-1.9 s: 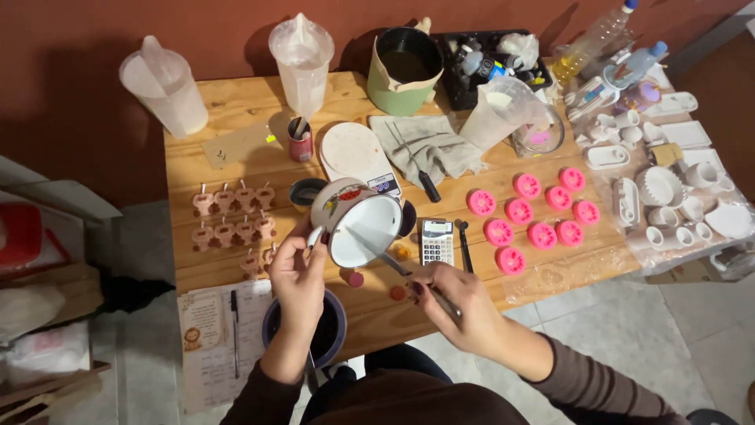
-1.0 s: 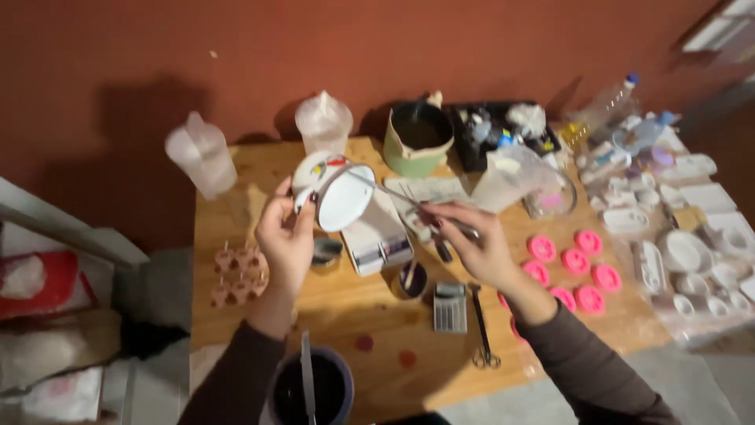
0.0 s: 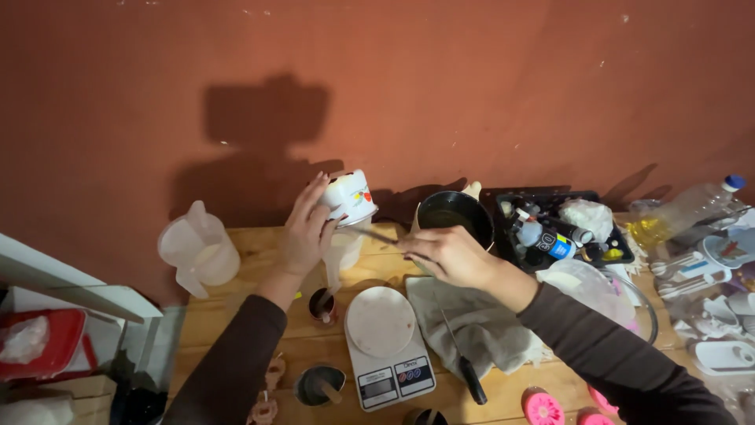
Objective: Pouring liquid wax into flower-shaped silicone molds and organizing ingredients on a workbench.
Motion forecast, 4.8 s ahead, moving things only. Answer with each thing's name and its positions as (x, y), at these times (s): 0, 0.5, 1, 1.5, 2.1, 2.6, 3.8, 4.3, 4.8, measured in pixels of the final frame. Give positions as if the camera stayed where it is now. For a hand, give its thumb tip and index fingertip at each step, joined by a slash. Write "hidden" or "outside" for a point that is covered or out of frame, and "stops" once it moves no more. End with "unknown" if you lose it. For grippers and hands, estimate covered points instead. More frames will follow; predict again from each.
white enamel pot with fruit pattern: (350, 198) (336, 192) (330, 182) (330, 185) (305, 181) (218, 318) outside outside outside
metal table knife: (383, 238) (390, 212) (383, 216) (394, 212) (355, 224) (342, 251) hidden hidden hidden
left hand: (335, 217)/(325, 218) (316, 203)/(306, 207) (307, 192)/(299, 197) (310, 197)/(302, 201) (271, 196)/(274, 203) (189, 362)/(209, 342) outside outside outside
right hand: (408, 258)/(397, 246) (407, 233)/(398, 220) (420, 232)/(406, 220) (426, 238)/(406, 220) (385, 229)/(373, 214) (365, 252)/(357, 227) outside outside outside

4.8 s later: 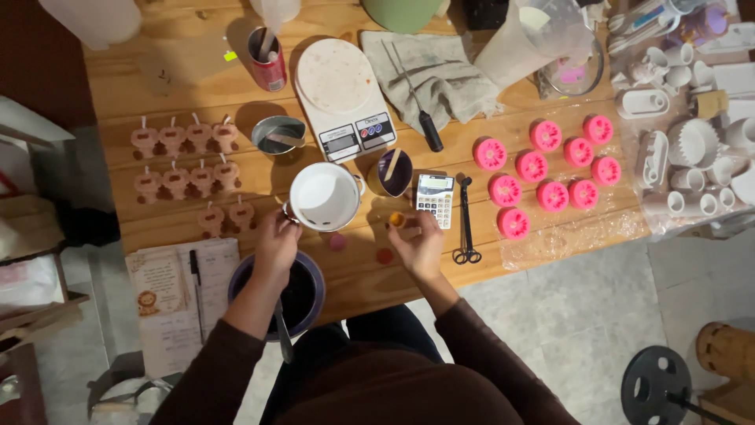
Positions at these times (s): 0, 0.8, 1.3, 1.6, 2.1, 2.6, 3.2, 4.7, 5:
white enamel pot with fruit pattern: (324, 197) (295, 212) stops
small jar of orange pigment: (396, 220) (359, 194) (358, 192) (358, 191) (356, 192) (356, 192) (355, 193) (357, 195) (348, 218)
left hand: (295, 221)/(293, 210) (294, 269)/(271, 242) (292, 276)/(271, 249) (290, 277)/(270, 250) (290, 277)/(271, 250) (292, 278)/(273, 251) (292, 277)/(273, 251) (296, 273)/(283, 248) (335, 251)/(295, 212)
right hand: (391, 226)/(402, 217) (350, 208)/(354, 180) (349, 208)/(343, 184) (349, 207)/(340, 185) (350, 209)/(339, 185) (350, 208)/(338, 186) (350, 203)/(336, 181) (340, 215)/(346, 189) (337, 237)/(341, 212)

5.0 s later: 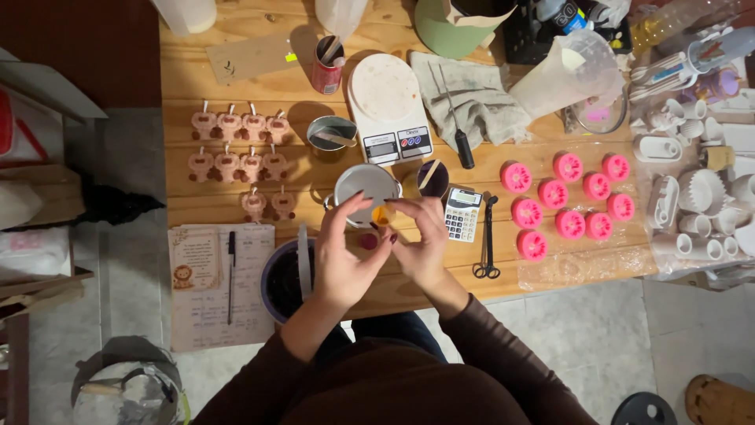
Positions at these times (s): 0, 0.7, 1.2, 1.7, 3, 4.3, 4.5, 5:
small jar of orange pigment: (381, 216) (390, 188) (390, 185) (394, 191) (389, 193) stops
left hand: (386, 236)/(359, 194) (396, 199)/(386, 153) (395, 196)/(383, 157) (394, 202)/(398, 169) (388, 203)/(391, 168) (386, 199)/(388, 166) stops
right hand: (383, 226)/(393, 203) (413, 216)/(424, 185) (413, 205)/(419, 177) (402, 201)/(408, 176) (402, 197)/(408, 177) (420, 196)/(418, 182) stops

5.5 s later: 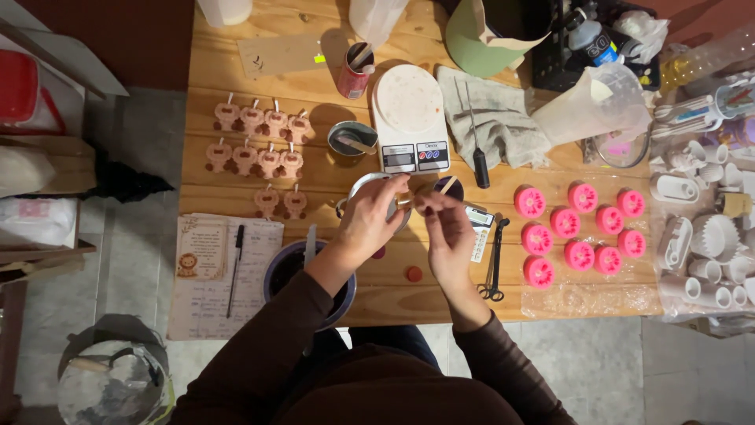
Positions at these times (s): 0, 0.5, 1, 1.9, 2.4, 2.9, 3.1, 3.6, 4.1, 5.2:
small jar of orange pigment: (403, 199) (406, 200) (403, 197) (403, 196) (400, 199) (402, 198) (406, 195) (427, 200) (413, 200) (362, 206)
left hand: (402, 208)/(406, 173) (402, 208)/(407, 173) (401, 208)/(406, 172) (401, 208)/(405, 173) (399, 207)/(401, 173) (400, 208)/(404, 172) (404, 206)/(413, 168) (417, 217)/(417, 155) (417, 215)/(415, 191) (368, 220)/(366, 194)
right hand: (430, 211)/(432, 196) (431, 212)/(434, 195) (428, 211)/(431, 193) (432, 206)/(434, 191) (432, 205)/(435, 189) (425, 206)/(427, 190) (419, 200)/(418, 189) (442, 204)/(427, 197) (437, 212)/(420, 204) (418, 277)/(419, 265)

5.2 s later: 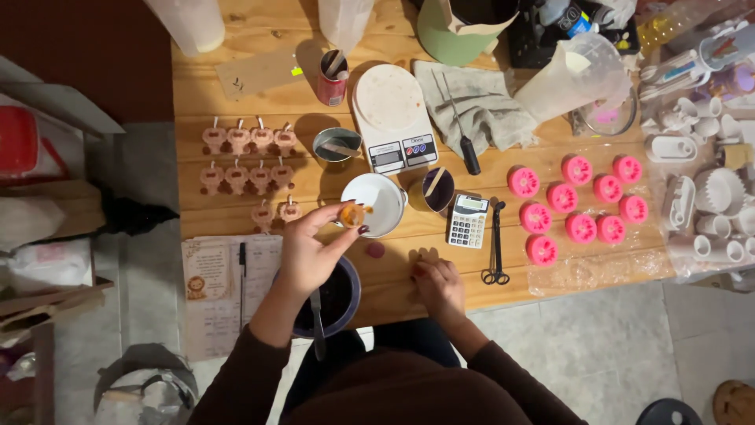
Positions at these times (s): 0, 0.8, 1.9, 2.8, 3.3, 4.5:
small jar of orange pigment: (352, 215) (369, 241) (396, 294) (379, 265) stops
small orange lid: (416, 270) (376, 240) (398, 291) (379, 264) stops
left hand: (354, 229)/(349, 203) (370, 260)/(367, 233) (397, 301)/(395, 294) (295, 224)/(298, 218) (300, 215)/(297, 211) (321, 171)/(299, 136)
right hand: (419, 276)/(418, 265) (392, 259)/(390, 239) (404, 313)/(402, 290) (482, 163)/(492, 146) (459, 126)/(474, 94) (421, 137)/(447, 119)

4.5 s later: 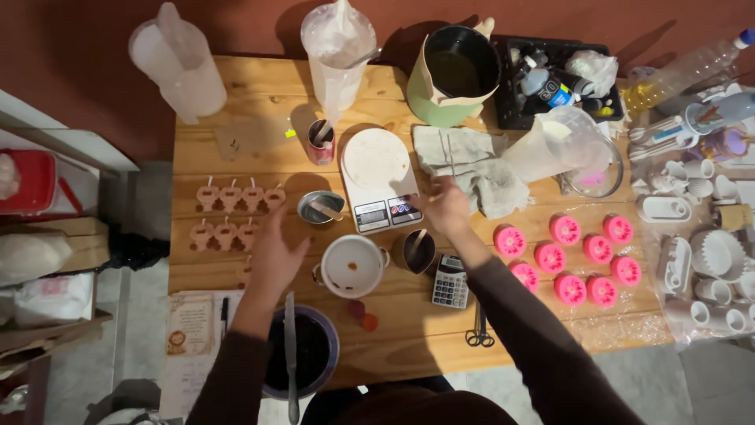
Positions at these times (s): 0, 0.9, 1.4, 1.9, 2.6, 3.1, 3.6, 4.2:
left hand: (307, 239)/(286, 207) (291, 271)/(258, 243) (280, 306)/(262, 286) (245, 320)/(228, 306) (260, 315)/(246, 299) (262, 315)/(250, 298) (256, 312)/(258, 304) (306, 332)/(315, 316)
right hand: (409, 204)/(436, 185) (437, 332)/(441, 321) (433, 335)/(438, 323) (422, 345)/(426, 334) (426, 330)/(429, 319) (432, 324)/(437, 313) (432, 331)/(437, 320) (457, 407)/(462, 396)

